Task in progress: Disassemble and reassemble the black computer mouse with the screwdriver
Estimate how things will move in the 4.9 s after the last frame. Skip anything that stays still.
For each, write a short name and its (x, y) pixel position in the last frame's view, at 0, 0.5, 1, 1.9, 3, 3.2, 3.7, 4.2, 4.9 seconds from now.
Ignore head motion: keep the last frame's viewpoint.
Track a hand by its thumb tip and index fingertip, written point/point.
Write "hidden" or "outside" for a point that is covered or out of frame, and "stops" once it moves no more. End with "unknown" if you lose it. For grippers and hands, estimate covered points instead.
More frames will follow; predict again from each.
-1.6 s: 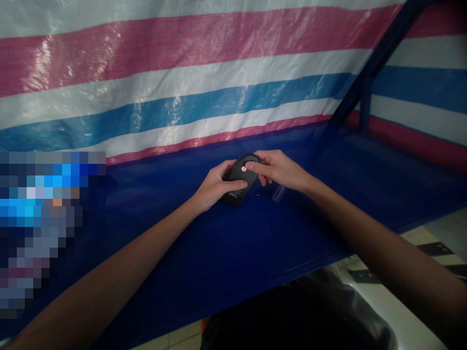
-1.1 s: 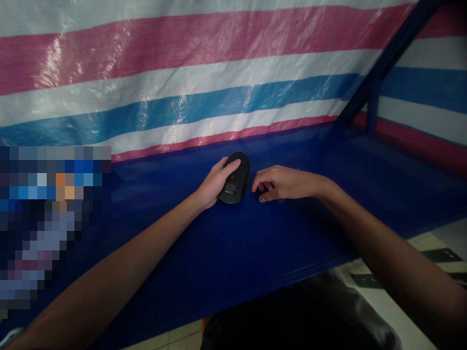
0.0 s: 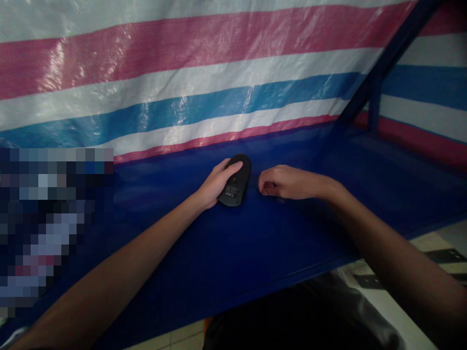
black computer mouse (body/base): (235, 181) (236, 201) (241, 202) (241, 204) (239, 208) (234, 207) (236, 204) (236, 206) (242, 207)
clear-handled screwdriver with red collar: (285, 194) (285, 194) (285, 194) (285, 194) (285, 194) (288, 188) (276, 166) (267, 151) (267, 149)
left hand: (243, 162)/(242, 168) (253, 180)/(261, 179) (253, 177)/(258, 184) (254, 177)/(256, 188) (255, 182)/(257, 184) (253, 182)/(255, 184) (251, 181)/(259, 180) (251, 183)/(264, 182) (258, 177)/(257, 182)
right hand: (266, 190)/(265, 196) (256, 176)/(259, 180) (253, 179)/(255, 184) (249, 181)/(254, 181) (279, 179)/(265, 176) (295, 187)/(274, 187) (272, 170)/(274, 165) (270, 147)/(272, 141) (255, 150)/(261, 147)

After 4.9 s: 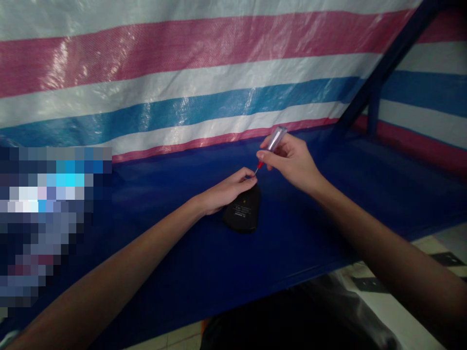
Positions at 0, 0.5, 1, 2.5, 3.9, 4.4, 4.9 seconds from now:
clear-handled screwdriver with red collar: (268, 152) (261, 149) (262, 150) (267, 153) (281, 144) (273, 151) (270, 170)
right hand: (256, 152)/(261, 149) (243, 145)/(256, 155) (251, 169)/(252, 171) (248, 177)/(262, 180) (258, 163)/(271, 168) (256, 173)/(265, 178) (270, 177)/(282, 183)

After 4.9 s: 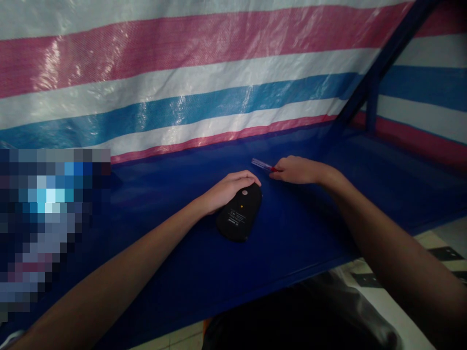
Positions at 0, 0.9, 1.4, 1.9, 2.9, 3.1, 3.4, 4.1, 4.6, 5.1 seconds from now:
black computer mouse (body/base): (239, 213) (230, 194) (237, 162) (245, 153) (246, 158) (251, 158) (251, 164) (251, 169) stops
clear-handled screwdriver with red collar: (269, 168) hidden hidden (280, 177) stops
left hand: (256, 181)/(259, 185) (237, 170)/(242, 173) (242, 172)/(246, 171) (251, 188)/(253, 191) (248, 169)/(243, 156) (244, 164)/(238, 153) (251, 174)/(238, 155) (253, 179)/(242, 157) stops
right hand: (269, 175)/(281, 181) (250, 197)/(231, 182) (253, 179)/(245, 164) (253, 163)/(255, 160) (247, 177)/(240, 145) (253, 175)/(242, 145) (256, 182)/(243, 152) (254, 183)/(239, 161) (256, 183)/(239, 160) (256, 181)/(240, 155)

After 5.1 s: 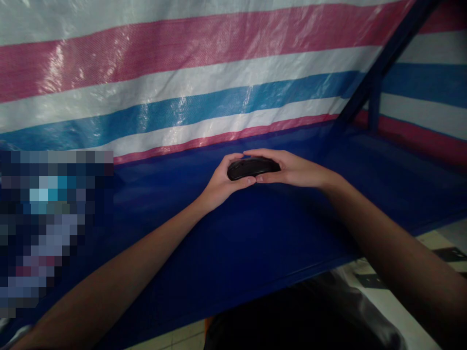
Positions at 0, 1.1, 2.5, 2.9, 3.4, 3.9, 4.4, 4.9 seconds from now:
black mouse top shell: hidden hidden hidden hidden hidden (261, 155) (289, 147) (291, 153)
right hand: (257, 181)/(241, 155) (258, 182)/(244, 162) (258, 181)/(243, 161) (257, 180)/(243, 160) (258, 178)/(245, 159) (262, 164)/(253, 147) (283, 151)/(288, 136) (266, 154)/(260, 147)

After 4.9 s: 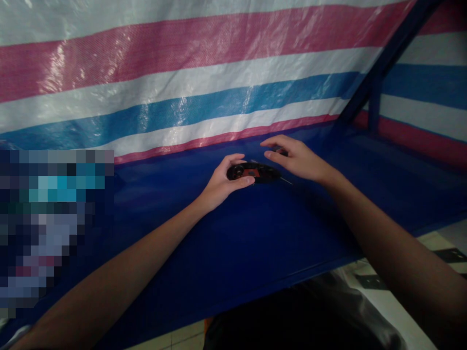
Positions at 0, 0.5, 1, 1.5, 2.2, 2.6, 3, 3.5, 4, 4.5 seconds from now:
black computer mouse (body/base): (253, 173) (253, 177) (254, 179) (256, 182) (256, 181) (260, 184) (265, 194) (270, 201) stops
small green and orange circuit board: (250, 172) (250, 172) (250, 178) (254, 178) (258, 176) (268, 146) (277, 137) (282, 143) (278, 145) (263, 171)
left hand: (255, 180)/(244, 158) (259, 190)/(247, 158) (262, 195)/(252, 161) (263, 200)/(256, 164) (263, 199)/(254, 162) (263, 199)/(256, 163) (266, 210)/(265, 178) (267, 215)/(270, 188) (263, 194)/(266, 183) (252, 173)/(255, 172)
right hand: (266, 154)/(260, 147) (251, 181)/(241, 174) (250, 187)/(243, 178) (251, 190)/(248, 184) (254, 185)/(249, 175) (265, 154)/(259, 151) (281, 127)/(268, 134) (275, 135)/(271, 136) (269, 141)/(266, 138) (252, 170)/(241, 157)

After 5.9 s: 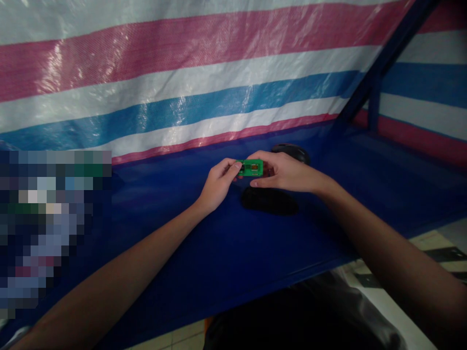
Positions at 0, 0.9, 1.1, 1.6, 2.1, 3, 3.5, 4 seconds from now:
left hand: (242, 163)/(244, 170) (256, 180)/(253, 174) (253, 176)/(252, 177) (253, 176)/(250, 175) (242, 167)/(241, 161) (247, 170)/(242, 170) (246, 171)/(248, 166) (251, 174)/(247, 174)
right hand: (252, 183)/(245, 170) (249, 168)/(260, 181) (250, 166)/(254, 170) (251, 168)/(254, 174) (256, 164)/(262, 169) (249, 174)/(255, 176) (250, 173)/(254, 173) (249, 189)/(250, 179)

